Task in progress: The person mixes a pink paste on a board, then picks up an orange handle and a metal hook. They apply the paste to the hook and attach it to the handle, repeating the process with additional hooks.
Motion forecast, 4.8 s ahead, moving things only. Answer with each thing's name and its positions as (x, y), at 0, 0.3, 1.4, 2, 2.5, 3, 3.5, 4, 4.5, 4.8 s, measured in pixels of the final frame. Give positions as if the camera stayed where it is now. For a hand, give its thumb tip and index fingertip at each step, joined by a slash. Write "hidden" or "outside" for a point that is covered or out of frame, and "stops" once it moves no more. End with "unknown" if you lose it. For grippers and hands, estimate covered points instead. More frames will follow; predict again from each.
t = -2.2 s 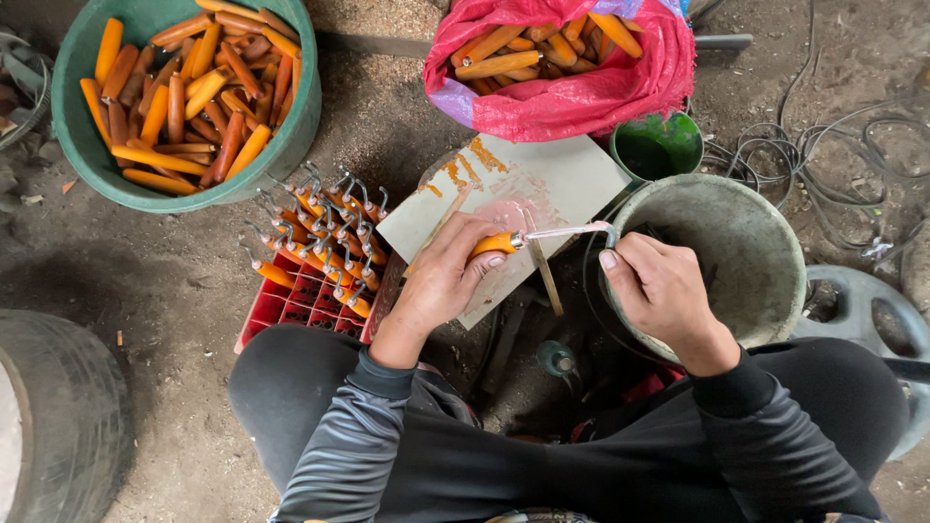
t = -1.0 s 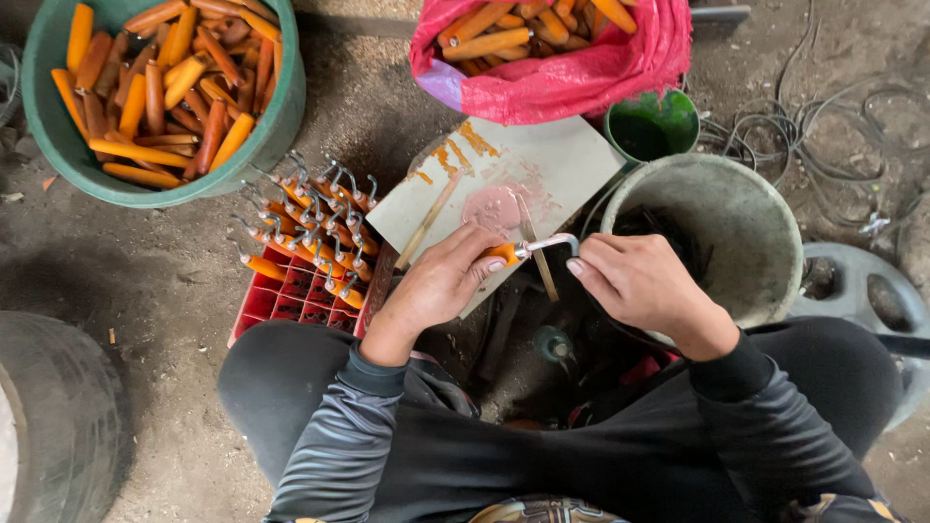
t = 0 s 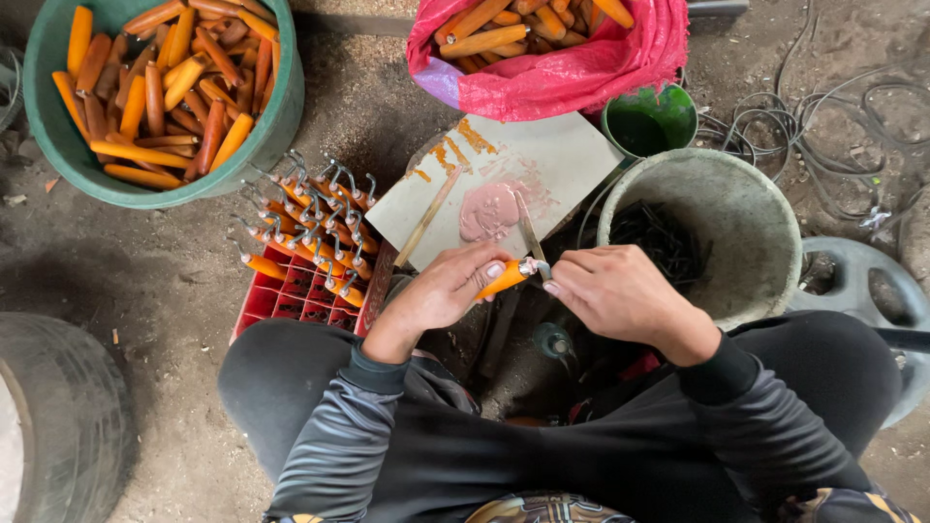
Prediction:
orange wooden handle: (496, 282) (494, 271) (487, 267) (488, 284) (498, 285) (491, 281) (494, 284) (488, 269) (488, 266) (494, 263)
metal hook: (543, 269) (537, 254) (449, 182) (458, 188) (463, 190) (450, 185) (459, 186) (454, 175) (455, 173) (462, 170)
left hand: (503, 267)/(510, 261) (498, 264)/(502, 249) (499, 226)/(470, 194) (508, 245)/(481, 207) (524, 253)/(488, 217) (513, 240)/(479, 210) (514, 240)/(484, 213) (509, 226)/(474, 178) (397, 192)/(403, 192) (455, 212)/(442, 191)
right hand: (547, 291)/(568, 286) (550, 270)/(546, 244) (486, 272)/(475, 266) (509, 272)/(473, 268) (521, 266)/(486, 299) (514, 257)/(478, 283) (512, 265)/(481, 295) (504, 254)/(476, 283) (463, 281)/(473, 278) (473, 280)/(473, 272)

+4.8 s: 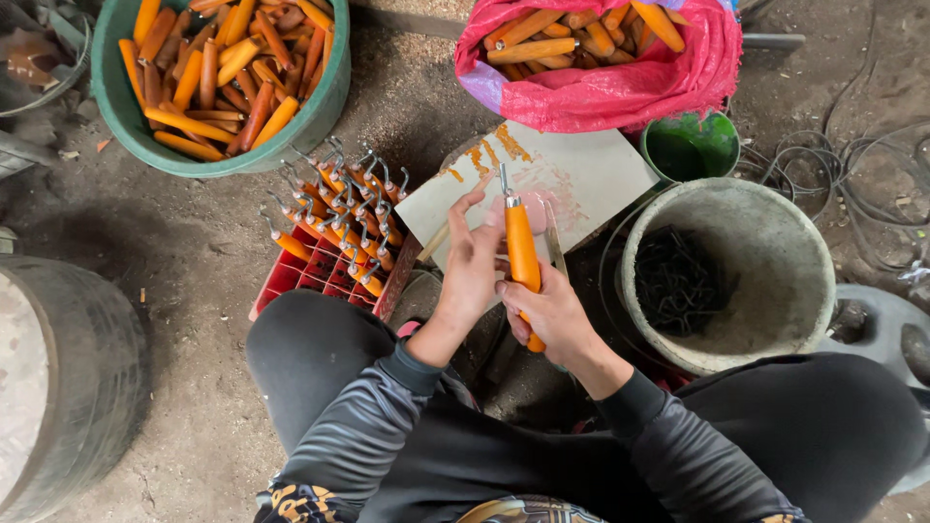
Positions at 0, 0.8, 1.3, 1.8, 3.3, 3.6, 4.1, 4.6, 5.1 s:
orange wooden handle: (525, 272) (481, 247) (493, 248) (511, 276) (507, 267) (512, 273) (513, 277) (516, 284) (518, 285)
metal hook: (504, 177) (470, 189) (490, 195) (502, 222) (499, 217) (503, 219) (506, 223) (510, 227) (517, 233)
left hand: (493, 217)/(482, 195) (507, 230)/(473, 181) (517, 236)/(498, 198) (528, 261)/(504, 223) (525, 261)/(497, 217) (532, 268)/(501, 221) (536, 265)/(503, 223) (541, 270)/(515, 228) (545, 278)/(515, 234)
right hand: (502, 286)/(503, 278) (655, 170)/(655, 170) (700, 149)/(727, 151) (572, 268)/(577, 237) (525, 309)/(523, 266) (524, 304)/(533, 247) (534, 296)/(527, 254) (553, 284)/(567, 276) (520, 315)/(537, 260)

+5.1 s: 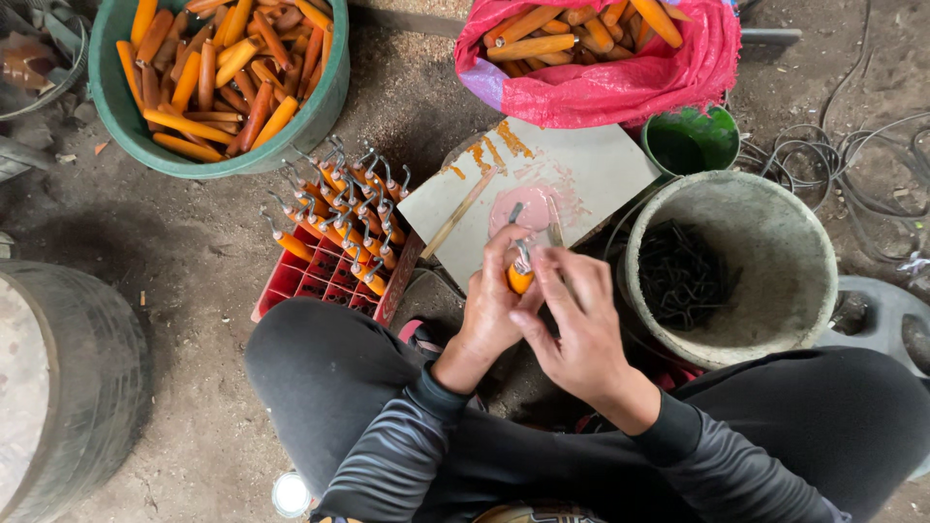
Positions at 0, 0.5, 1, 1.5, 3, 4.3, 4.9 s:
orange wooden handle: (519, 280) (518, 275) (518, 275) (525, 291) (510, 286) (487, 292) (484, 295)
metal hook: (517, 227) (514, 222) (513, 219) (532, 238) stops
left hand: (546, 272)/(515, 228) (542, 267)/(511, 223) (539, 263)/(509, 221) (555, 286)/(531, 238) (535, 285)/(519, 231) (533, 291)/(527, 234) (530, 291)/(529, 233)
right hand: (521, 311)/(538, 254) (529, 314)/(533, 263) (554, 285)/(573, 292) (543, 294)/(544, 253) (525, 292)/(541, 252) (525, 285)/(529, 258) (527, 285)/(519, 267)

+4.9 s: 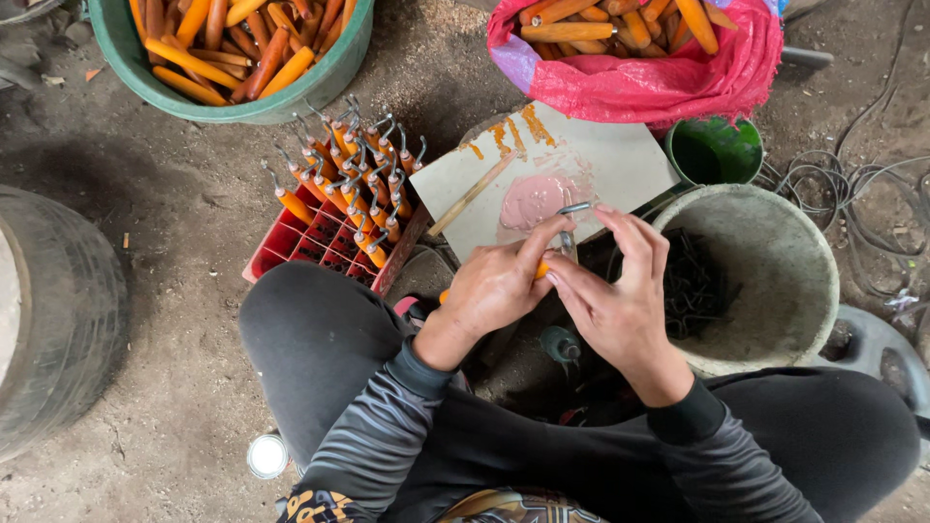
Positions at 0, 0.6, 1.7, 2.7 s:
orange wooden handle: (509, 278) (538, 268) (540, 267) (520, 243)
metal hook: (565, 218) (565, 215) (556, 212) (527, 191)
left hand: (555, 278)/(566, 219) (560, 276)/(561, 212) (566, 275)/(557, 213) (543, 236)/(525, 192)
right hand: (559, 273)/(556, 252) (566, 274)/(576, 268) (559, 275)/(568, 244) (614, 220)/(625, 194)

